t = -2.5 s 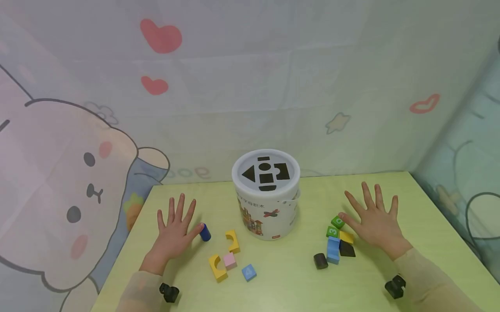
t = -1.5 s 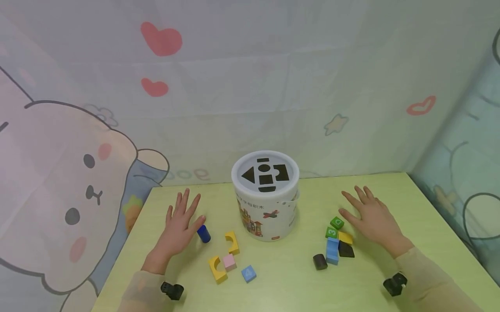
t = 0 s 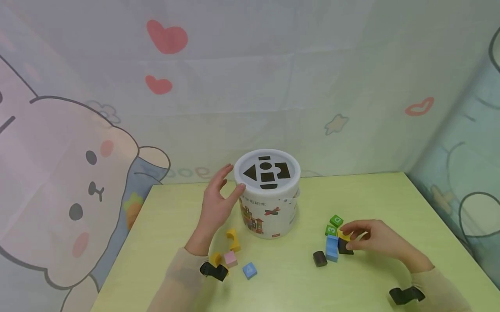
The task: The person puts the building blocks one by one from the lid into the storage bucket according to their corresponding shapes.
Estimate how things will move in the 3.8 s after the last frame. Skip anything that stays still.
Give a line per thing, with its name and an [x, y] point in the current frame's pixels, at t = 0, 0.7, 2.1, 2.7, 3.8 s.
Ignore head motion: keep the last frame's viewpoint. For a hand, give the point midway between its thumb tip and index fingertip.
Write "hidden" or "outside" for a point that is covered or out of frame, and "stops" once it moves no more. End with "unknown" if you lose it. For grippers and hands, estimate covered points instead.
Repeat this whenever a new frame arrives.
dark brown triangular block: [345, 248] [343, 246] [342, 226] [343, 217] [286, 164]
right hand: [337, 232] [332, 239] [337, 214] [339, 209] [287, 160]

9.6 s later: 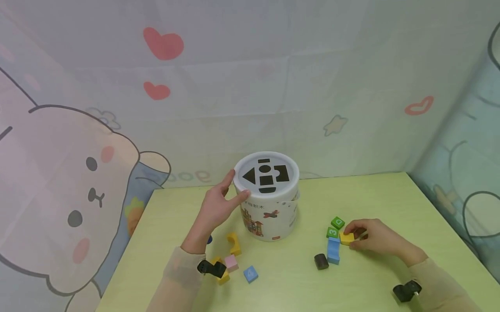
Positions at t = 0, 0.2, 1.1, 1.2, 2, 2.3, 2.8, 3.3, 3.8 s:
yellow semicircular block: [347, 238] [347, 238] [349, 236] [349, 236] [350, 221] [347, 215] [337, 209] [314, 194] [291, 192]
right hand: [338, 236] [339, 236] [340, 233] [341, 233] [343, 217] [341, 212] [333, 205] [312, 192] [290, 190]

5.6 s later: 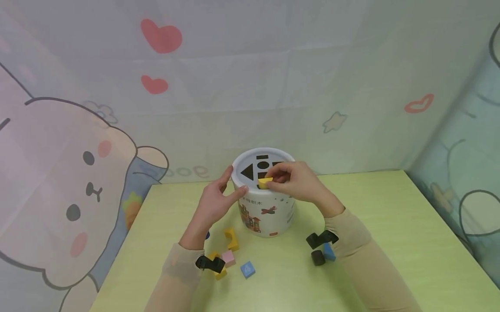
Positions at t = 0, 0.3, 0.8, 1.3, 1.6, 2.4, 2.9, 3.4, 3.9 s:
right hand: [264, 181] [265, 182] [265, 182] [267, 180] [271, 180] [299, 189] [316, 218] [325, 236] [326, 240]

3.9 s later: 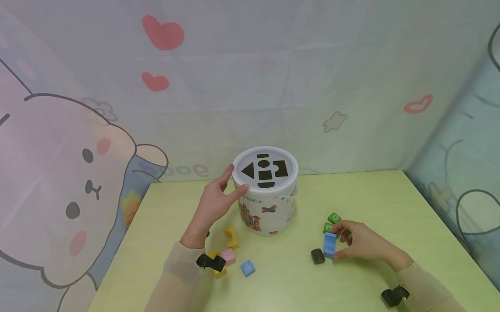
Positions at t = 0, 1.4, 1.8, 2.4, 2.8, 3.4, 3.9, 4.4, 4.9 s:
light blue arch block: [330, 246] [335, 235] [335, 227] [334, 219] [333, 215] [333, 197] [327, 187] [315, 176] [299, 167]
right hand: [325, 239] [330, 228] [330, 221] [328, 214] [327, 210] [327, 194] [321, 184] [309, 174] [295, 166]

